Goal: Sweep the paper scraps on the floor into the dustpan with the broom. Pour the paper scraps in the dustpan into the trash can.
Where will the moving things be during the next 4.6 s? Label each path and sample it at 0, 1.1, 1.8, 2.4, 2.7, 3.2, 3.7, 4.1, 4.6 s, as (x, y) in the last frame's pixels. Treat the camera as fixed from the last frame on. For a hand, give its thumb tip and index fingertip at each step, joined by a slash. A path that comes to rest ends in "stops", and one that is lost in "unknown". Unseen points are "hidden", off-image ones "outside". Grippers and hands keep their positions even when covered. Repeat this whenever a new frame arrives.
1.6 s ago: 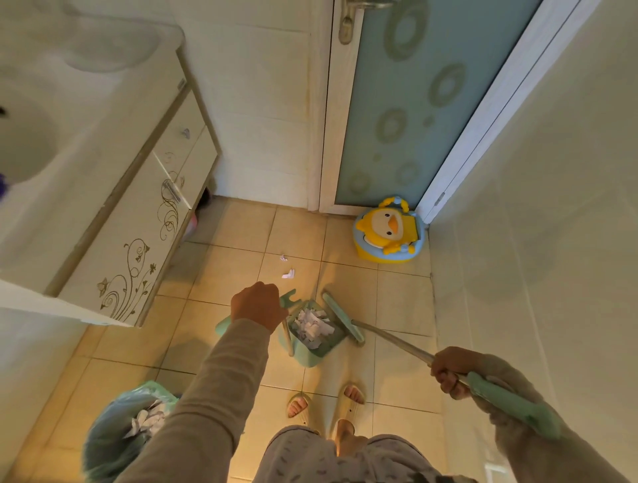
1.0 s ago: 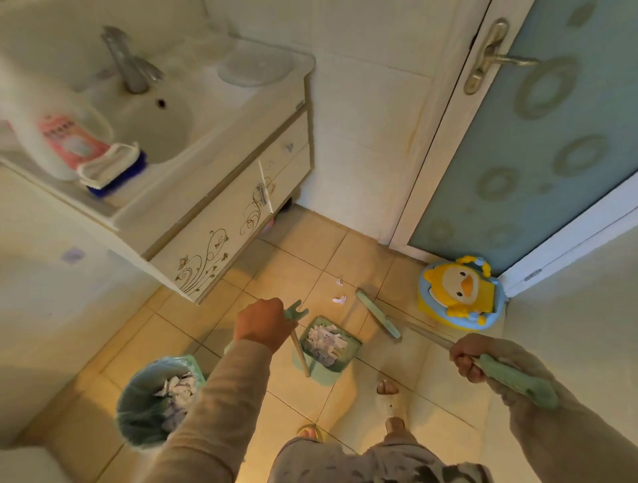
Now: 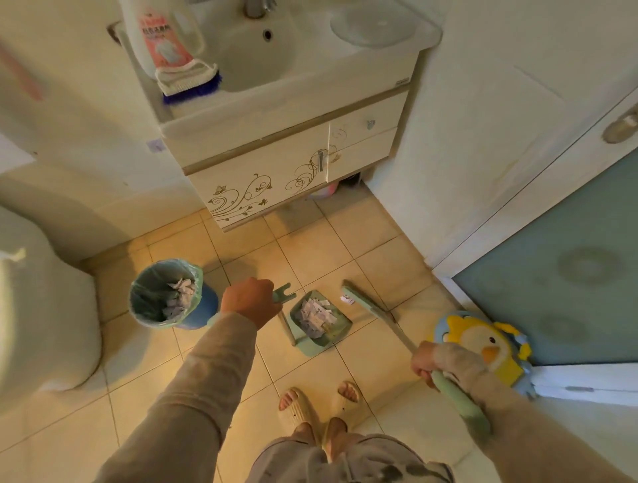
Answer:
green broom with metal handle: (401, 335) (361, 348) (315, 265) (300, 313) (282, 321) stops
green long-handled dustpan: (316, 326) (286, 332) (276, 310) (225, 387) (182, 407) (95, 408) (103, 336) (137, 306) (141, 307)
pile of white paper scraps: (316, 316) (307, 320) (274, 305) (216, 381) (174, 394) (94, 377) (121, 303) (154, 291) (180, 301)
left hand: (279, 295)/(268, 296) (264, 314)/(255, 311) (242, 386)/(242, 403) (247, 454)/(247, 465) outside outside (163, 425)/(139, 414) (224, 447)/(209, 419) (240, 459)/(226, 431)
right hand: (424, 371)/(421, 377) (394, 385)/(394, 379) (350, 279)/(349, 276) (320, 332)/(323, 330) (290, 333)/(298, 329) (286, 336)/(291, 339) (292, 331)/(295, 330) (289, 330)/(292, 322) (290, 331)/(293, 325)

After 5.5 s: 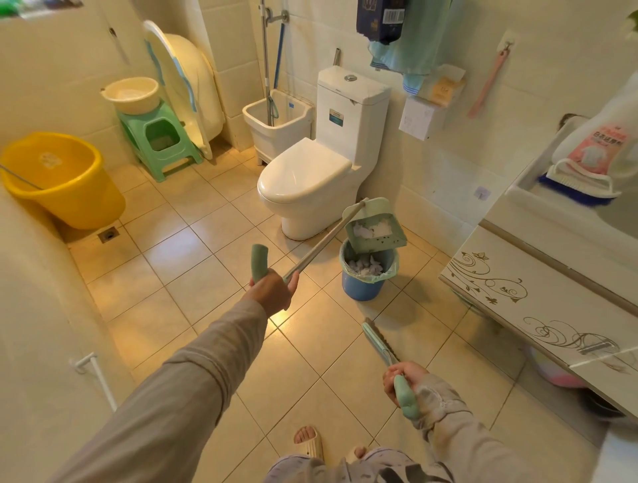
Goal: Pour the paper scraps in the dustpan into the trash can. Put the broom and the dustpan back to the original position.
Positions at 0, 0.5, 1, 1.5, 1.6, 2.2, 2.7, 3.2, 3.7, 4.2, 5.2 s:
green broom with metal handle: (392, 359) (395, 357) (394, 360) (390, 359) (389, 359) (385, 360) (368, 353) (370, 344) (359, 325) (288, 285) (227, 252)
green long-handled dustpan: (373, 226) (369, 246) (368, 232) (369, 248) (368, 248) (344, 227) (281, 273) (259, 351) (255, 346) (214, 331) (121, 250)
left hand: (265, 285)/(302, 276) (257, 347)/(292, 328) (274, 297)/(306, 282) (265, 342)/(298, 319) (267, 339)/(299, 315) (272, 315)/(280, 301) (233, 314)/(224, 314) (227, 360)/(218, 366) (224, 367)/(215, 380) (190, 380)/(184, 395) (86, 286)/(78, 294)
right hand: (385, 372)/(395, 372) (390, 371)/(398, 370) (389, 373)/(399, 372) (384, 376)/(392, 376) (383, 377)/(392, 377) (381, 372)/(381, 376) (364, 365)/(360, 367) (369, 355)/(366, 359) (375, 336)/(374, 331) (304, 293)/(304, 288) (240, 260)/(237, 254)

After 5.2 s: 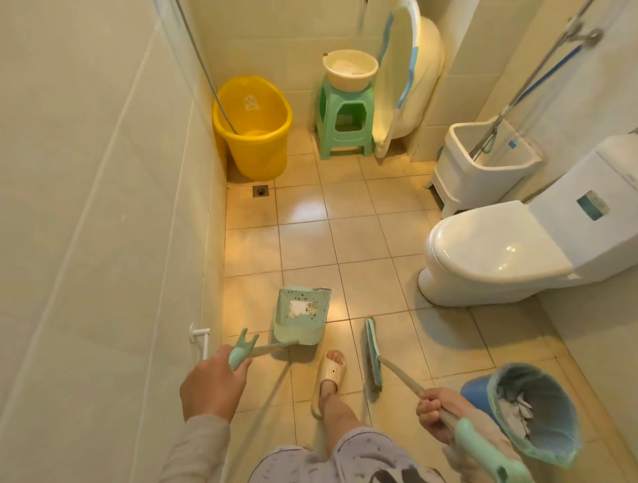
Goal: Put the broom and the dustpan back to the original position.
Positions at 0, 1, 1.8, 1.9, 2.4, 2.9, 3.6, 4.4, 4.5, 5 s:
green broom with metal handle: (407, 379) (360, 191) (400, 149) (410, 141) (428, 118) (438, 108) (504, 96) (557, 101) (563, 102) (586, 114)
green long-handled dustpan: (300, 317) (303, 144) (369, 112) (377, 107) (412, 85) (435, 88) (491, 106) (533, 98) (536, 100) (548, 106)
left hand: (252, 354)/(240, 353) (265, 153)/(259, 152) (342, 100)/(339, 98) (353, 97)/(350, 95) (395, 72)/(393, 73) (449, 73)/(452, 74) (527, 95)/(534, 100) (586, 93)/(581, 101) (587, 93)/(583, 102) (604, 93)/(601, 102)
right hand: (419, 404)/(422, 399) (366, 204)/(369, 196) (400, 160)/(404, 152) (409, 152)/(414, 143) (425, 128)/(428, 118) (433, 115)/(439, 106) (514, 105)/(519, 90) (575, 106)/(575, 96) (580, 105)/(583, 97) (617, 116)/(608, 107)

